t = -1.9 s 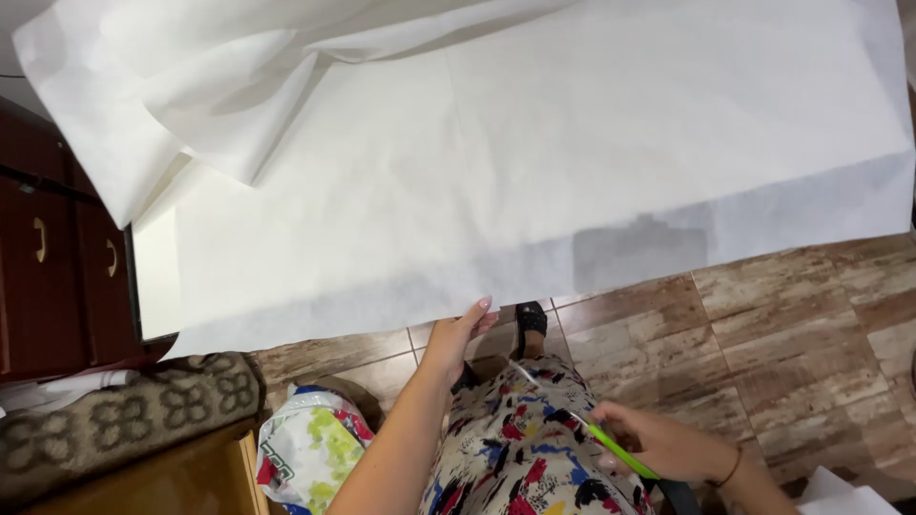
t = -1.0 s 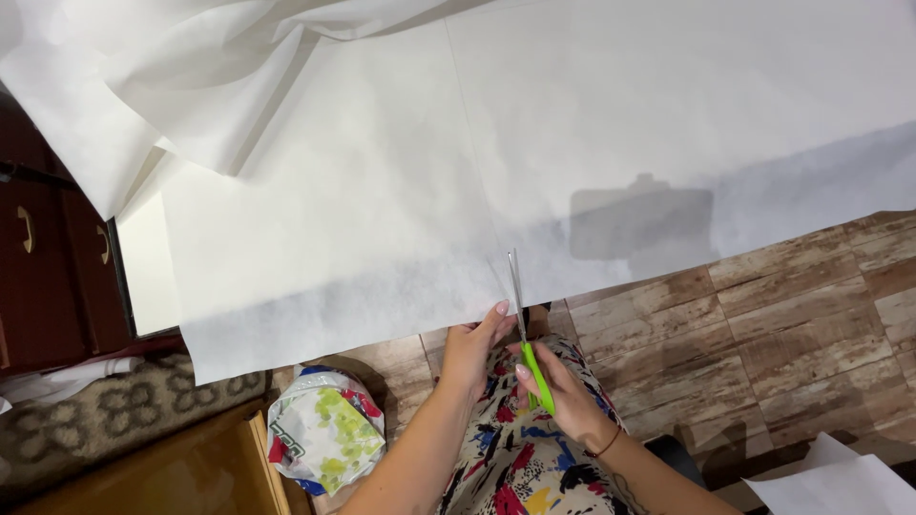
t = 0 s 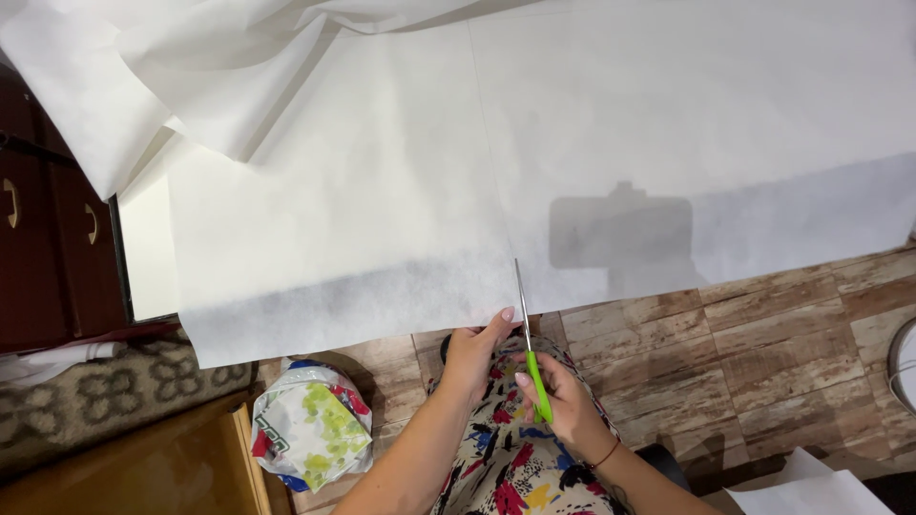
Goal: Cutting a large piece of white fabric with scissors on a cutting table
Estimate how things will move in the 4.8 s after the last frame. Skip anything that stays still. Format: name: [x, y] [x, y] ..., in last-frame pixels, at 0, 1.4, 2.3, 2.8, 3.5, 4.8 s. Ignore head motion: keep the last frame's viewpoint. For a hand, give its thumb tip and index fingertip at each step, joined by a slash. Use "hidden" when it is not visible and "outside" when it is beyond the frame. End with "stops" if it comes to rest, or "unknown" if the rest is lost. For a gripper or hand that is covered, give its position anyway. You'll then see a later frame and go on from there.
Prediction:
green-handled scissors: [528, 343] [523, 297] [521, 286] [517, 268] [518, 254] hidden
large white fabric: [479, 150] [483, 122] [475, 113] [472, 111] [472, 107] [503, 90]
left hand: [511, 312]/[517, 321] [513, 323]/[473, 360] [512, 342]/[466, 374] [511, 360]/[506, 339] [516, 369]/[511, 352] [467, 326]/[440, 363]
right hand: [517, 377]/[512, 362] [510, 329]/[506, 329] [508, 313]/[499, 309] [507, 295]/[493, 285] [506, 280]/[494, 273] unknown

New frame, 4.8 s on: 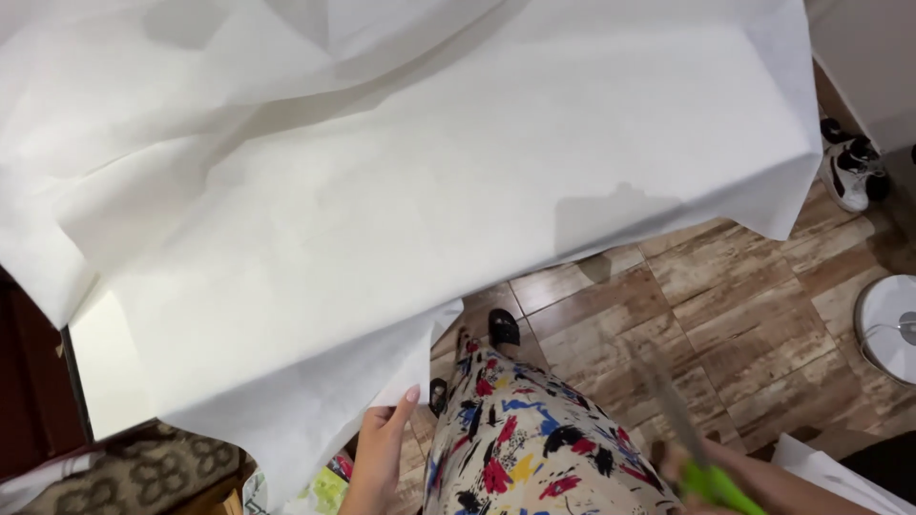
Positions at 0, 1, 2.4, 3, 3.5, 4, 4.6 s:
green-handled scissors: hidden [702, 459] [487, 338] [483, 338] [484, 340] [476, 321] [468, 309]
large white fabric: [415, 172] [413, 167] [396, 216] [397, 217] [398, 213] [397, 205] [399, 201]
left hand: [418, 390]/[396, 431] [398, 419]/[392, 438] outside/[485, 500] outside/[483, 503] outside/[481, 502] outside/[483, 512] [470, 512]/[490, 476]

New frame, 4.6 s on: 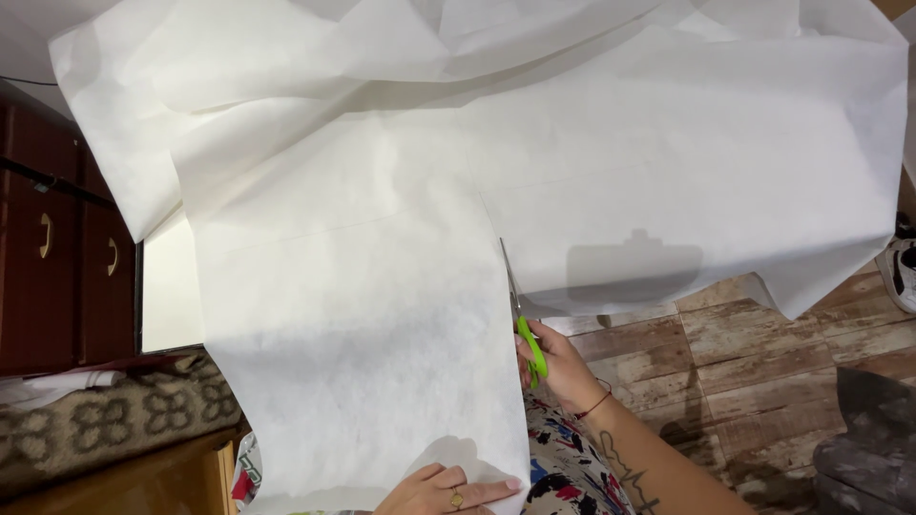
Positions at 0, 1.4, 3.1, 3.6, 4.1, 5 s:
green-handled scissors: [520, 312] [607, 484] [600, 414] [592, 436] [615, 394] [515, 295]
large white fabric: [479, 193] [462, 178] hidden hidden [461, 178] [456, 187]
left hand: [487, 510]/[514, 479] [334, 411]/[349, 384] unknown
right hand: [512, 341]/[504, 340] [595, 480]/[598, 476] [601, 428]/[606, 417] [601, 452]/[607, 439] [614, 419]/[621, 398] [519, 307]/[497, 312]

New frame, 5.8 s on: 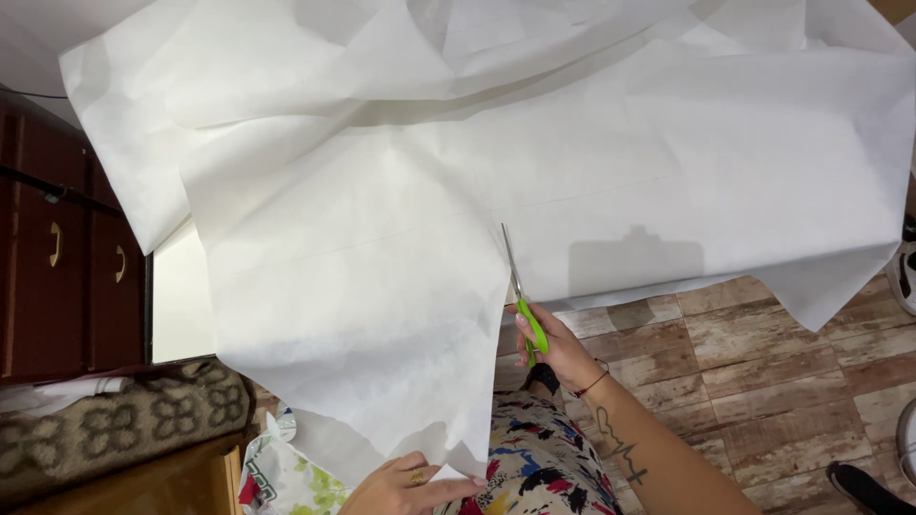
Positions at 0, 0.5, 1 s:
green-handled scissors: [520, 298] [522, 304] [509, 271]
right hand: [517, 319]/[503, 312] [516, 327]/[503, 316] [505, 290]/[494, 285]

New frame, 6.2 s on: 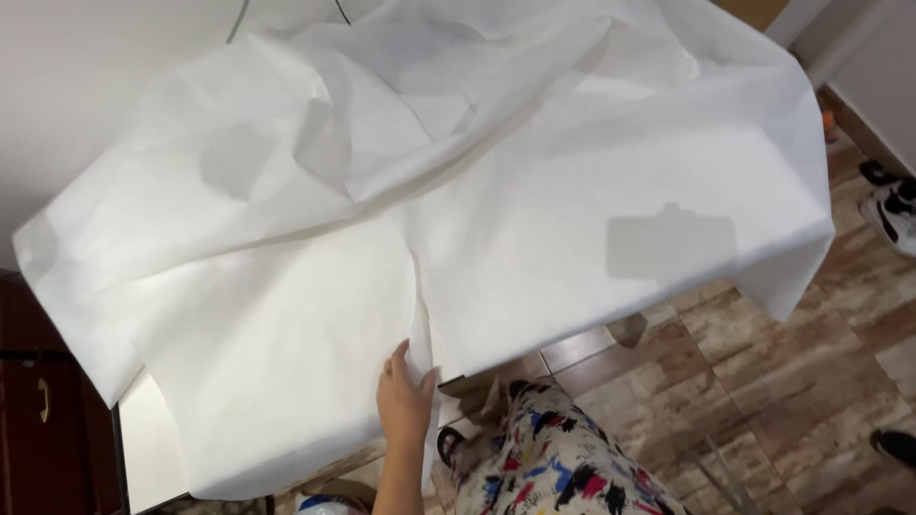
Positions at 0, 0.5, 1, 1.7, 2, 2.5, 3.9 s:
green-handled scissors: hidden [636, 304] [631, 116] [514, 143] [549, 32] outside [538, 344]
large white fabric: [444, 207] [433, 221] [403, 250] [399, 230] [399, 249] [352, 181] [411, 230]
left hand: [432, 372]/[404, 344] [479, 491]/[491, 432] [501, 471]/[494, 436] [283, 287]/[232, 262] [262, 314]/[258, 311] [189, 146]/[131, 116] [472, 377]/[456, 345]

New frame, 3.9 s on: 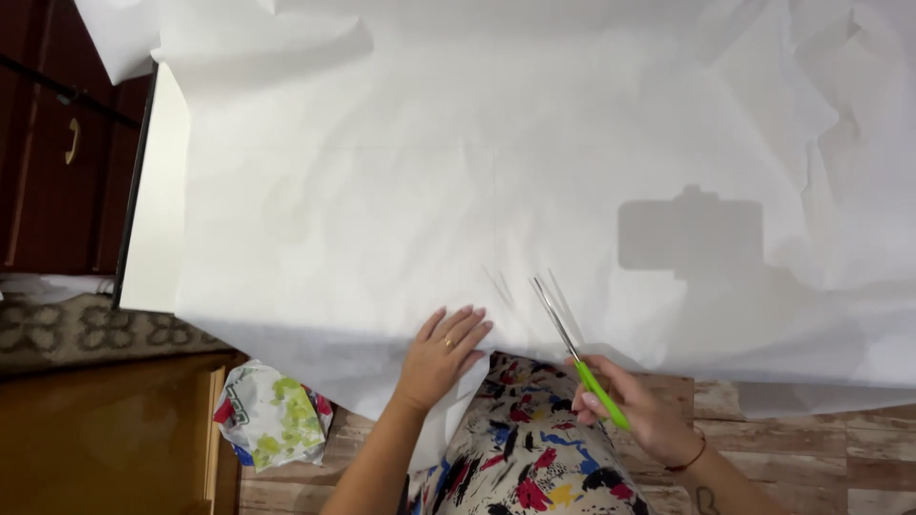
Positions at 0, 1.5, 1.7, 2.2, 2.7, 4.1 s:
green-handled scissors: [575, 358] [547, 447] [519, 432] [508, 400] [510, 404] [513, 368]
large white fabric: [508, 172] [502, 222] [498, 222] [490, 220] [495, 212] [492, 201]
left hand: [492, 354]/[494, 318] [467, 471]/[448, 473] [465, 478]/[444, 485] [469, 480]/[446, 487] [468, 483]/[453, 486] [470, 488]/[458, 490]
right hand: [583, 391]/[571, 357] [562, 477]/[531, 461] [526, 463]/[499, 446] [497, 427]/[486, 410] [497, 436]/[493, 415] [497, 401]/[496, 380]

